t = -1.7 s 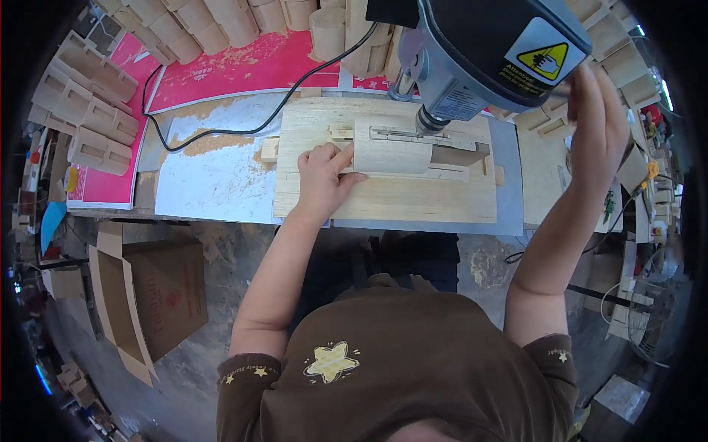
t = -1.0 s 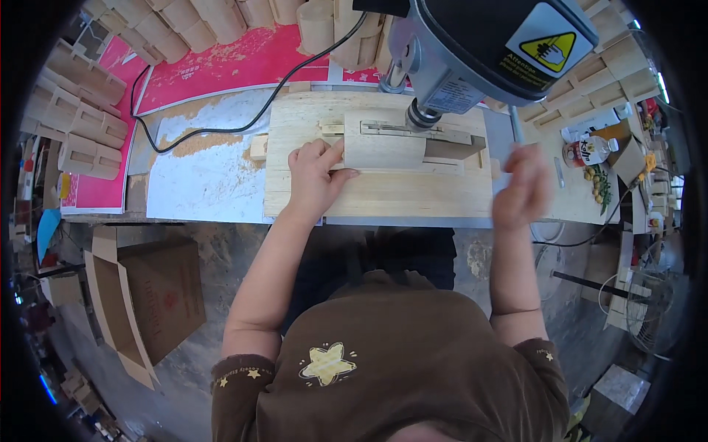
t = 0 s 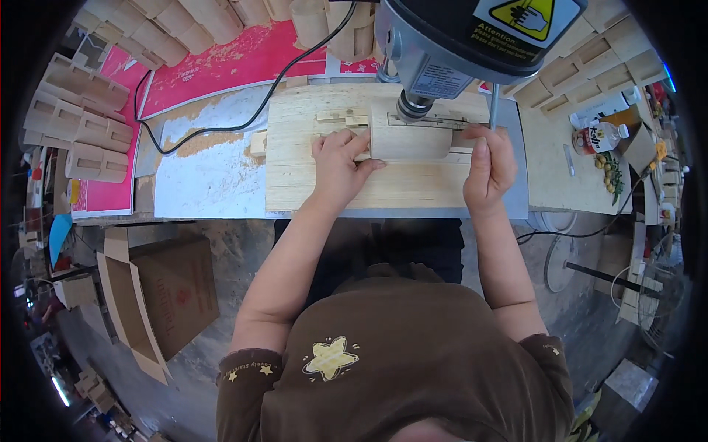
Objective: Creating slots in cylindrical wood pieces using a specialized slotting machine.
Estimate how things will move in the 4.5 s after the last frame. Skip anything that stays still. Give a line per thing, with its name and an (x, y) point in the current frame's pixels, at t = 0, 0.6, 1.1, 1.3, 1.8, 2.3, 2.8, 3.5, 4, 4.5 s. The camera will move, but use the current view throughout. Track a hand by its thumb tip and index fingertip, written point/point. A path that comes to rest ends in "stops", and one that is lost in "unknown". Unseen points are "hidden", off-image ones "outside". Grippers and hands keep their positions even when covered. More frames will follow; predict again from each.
slotted wooden cylinder: (410, 130) (407, 130) (345, 157) (282, 182) (316, 191) (389, 182) (390, 134) (385, 136) (380, 130) (400, 138)
wooden jig with metal guide arm: (461, 140) (471, 139) (433, 161) (423, 174) (418, 183) (443, 187) (440, 137) (452, 139) (442, 135) (461, 145)
left hand: (379, 164)/(374, 138) (388, 165)/(375, 135) (318, 184)/(309, 164) (266, 198)/(260, 189) (291, 180)/(286, 199) (368, 187)/(354, 191) (364, 168)/(349, 131) (350, 171)/(343, 137) (353, 166)/(346, 138) (372, 170)/(364, 143)
right hand: (477, 139)/(473, 132) outside (457, 160)/(469, 140) (454, 174)/(465, 153) (447, 181)/(458, 158) (451, 186)/(461, 165) (447, 140)/(453, 113) (546, 0)/outside (470, 139)/(471, 131) outside

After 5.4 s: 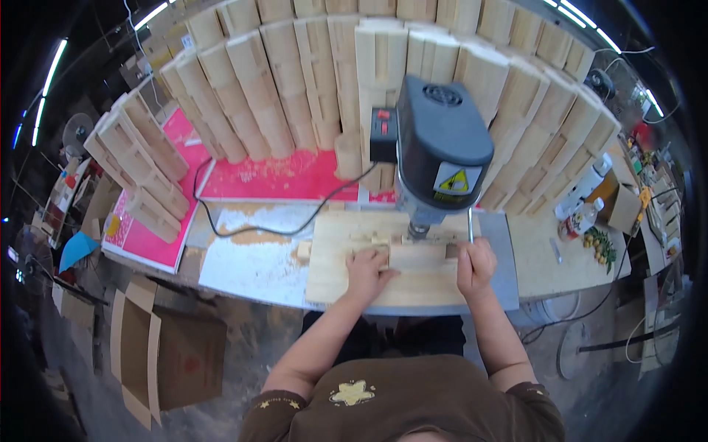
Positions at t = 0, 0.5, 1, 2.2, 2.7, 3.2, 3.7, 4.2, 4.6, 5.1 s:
slotted wooden cylinder: (418, 251) (421, 243) (406, 248) (407, 274) (407, 243) (400, 244) (400, 243) (401, 244) (424, 239) (429, 243)
wooden jig with metal guide arm: (452, 251) (465, 244) (452, 251) (447, 276) (444, 247) (448, 246) (450, 246) (450, 248) (469, 243) (472, 242)
drill press feed lever: (470, 225) (488, 178) (502, 128) (502, 128) (512, 135) (522, 142) (486, 211) stops
left hand: (396, 272)/(390, 257) (406, 265)/(393, 249) (389, 269)/(378, 255) (391, 300)/(375, 273) (384, 272)/(376, 244) (377, 272)/(373, 245) (376, 272)/(371, 246) (377, 274)/(373, 248) (397, 269)/(393, 242) (408, 271)/(404, 242)
right hand: (466, 247)/(463, 243) (490, 121)/(487, 119) (467, 250)/(470, 230) (453, 280)/(457, 260) (449, 250)/(451, 225) (526, 123)/(526, 111) (494, 227)/(488, 225) (499, 223)/(493, 220) (508, 111)/(501, 106) (487, 240)/(481, 228)

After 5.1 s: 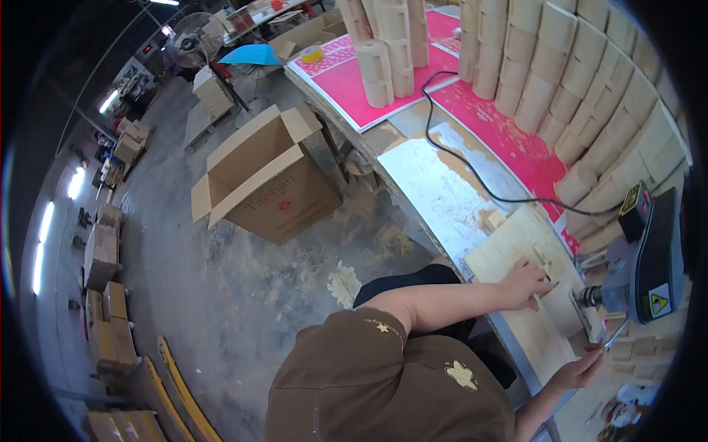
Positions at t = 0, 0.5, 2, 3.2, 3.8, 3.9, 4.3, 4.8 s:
wooden jig with metal guide arm: (584, 340) (585, 337) (568, 335) stops
drill press feed lever: (615, 335) (644, 322) hidden hidden hidden hidden hidden hidden
left hand: (531, 311)/(552, 288) (533, 306)/(554, 282) (527, 311)/(536, 288) stops
right hand: (599, 352)/(603, 338) (655, 329)/(656, 318) (563, 338)/(584, 325) stops

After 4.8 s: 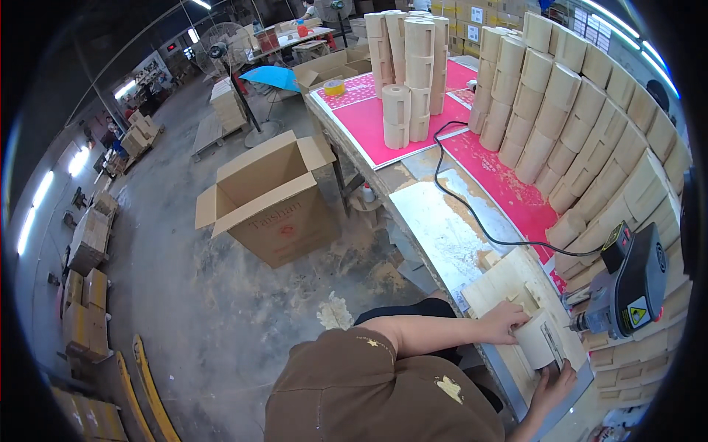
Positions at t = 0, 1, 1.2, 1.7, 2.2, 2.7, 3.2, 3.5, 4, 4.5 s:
slotted wooden cylinder: (541, 339) (539, 340) (539, 340) (541, 338) (537, 344) (519, 323) (477, 278) (481, 275) (442, 228) (424, 182)
wooden jig with metal guide arm: (552, 369) (550, 368) (551, 368) (553, 367) (550, 376) (534, 358) (519, 364) (521, 361) (525, 365) (527, 367)
left hand: (515, 342)/(524, 323) (516, 342)/(523, 324) (515, 341)/(522, 324) (514, 341)/(524, 323) (509, 344)/(513, 328) (489, 321)/(501, 305) (472, 253)/(464, 261) (470, 267)/(462, 255) (445, 247)/(437, 219) (428, 203)/(409, 178)
right hand: (548, 370)/(568, 360) (548, 371)/(567, 359) (548, 371)/(567, 359) (549, 369)/(568, 358) (546, 375)/(564, 366) (542, 372)/(558, 365) (537, 384)/(551, 376) (536, 381)/(551, 374) (540, 385)/(553, 377) (541, 387)/(555, 381)

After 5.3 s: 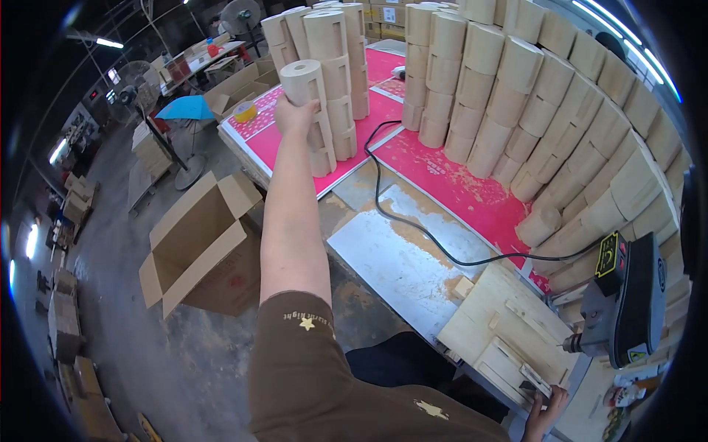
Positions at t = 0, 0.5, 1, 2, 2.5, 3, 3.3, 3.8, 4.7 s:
slotted wooden cylinder: (539, 225) (539, 225) (539, 225) (539, 225) (539, 225) (539, 225) (539, 225) (539, 225) (475, 206)
wooden jig with metal guide arm: (522, 376) (523, 377) (524, 367) (521, 396) (520, 407) (511, 391) stops
left hand: (316, 103)/(291, 95) (319, 99)/(285, 92) (433, 208)/(404, 170) (506, 396)/(513, 381) (504, 410)/(509, 396) (503, 326)/(512, 308) (517, 224)/(513, 203) (533, 234)/(547, 204) (476, 227)/(460, 182)
right hand: (539, 396)/(552, 388) (542, 392)/(552, 385) (543, 386)/(545, 382) (535, 405)/(547, 395) (528, 411)/(542, 401) (529, 405)/(545, 398) (526, 409)/(542, 401) stops

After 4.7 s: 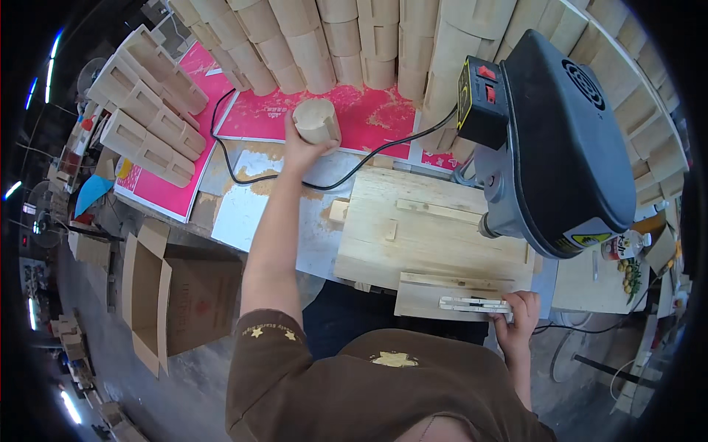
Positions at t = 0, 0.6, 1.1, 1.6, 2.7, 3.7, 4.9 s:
slotted wooden cylinder: (316, 125) (285, 185) (388, 296) (401, 286) (458, 270) (448, 228) (462, 232)
wooden jig with metal guide arm: (462, 301) (460, 298) (463, 287) (466, 283) (498, 276) (498, 240) (511, 243)
left hand: (335, 142)/(299, 110) (260, 194)/(269, 167) (389, 284)/(387, 255) (404, 275)/(396, 251) (434, 293)/(428, 259) (413, 250)/(417, 224) (425, 252)/(430, 227)
right hand: (493, 311)/(507, 297) (490, 308)/(503, 293) (491, 287)/(504, 271) (494, 284)/(505, 269) (502, 275)/(516, 255) (615, 140)/(602, 119) (614, 157)/(605, 160)

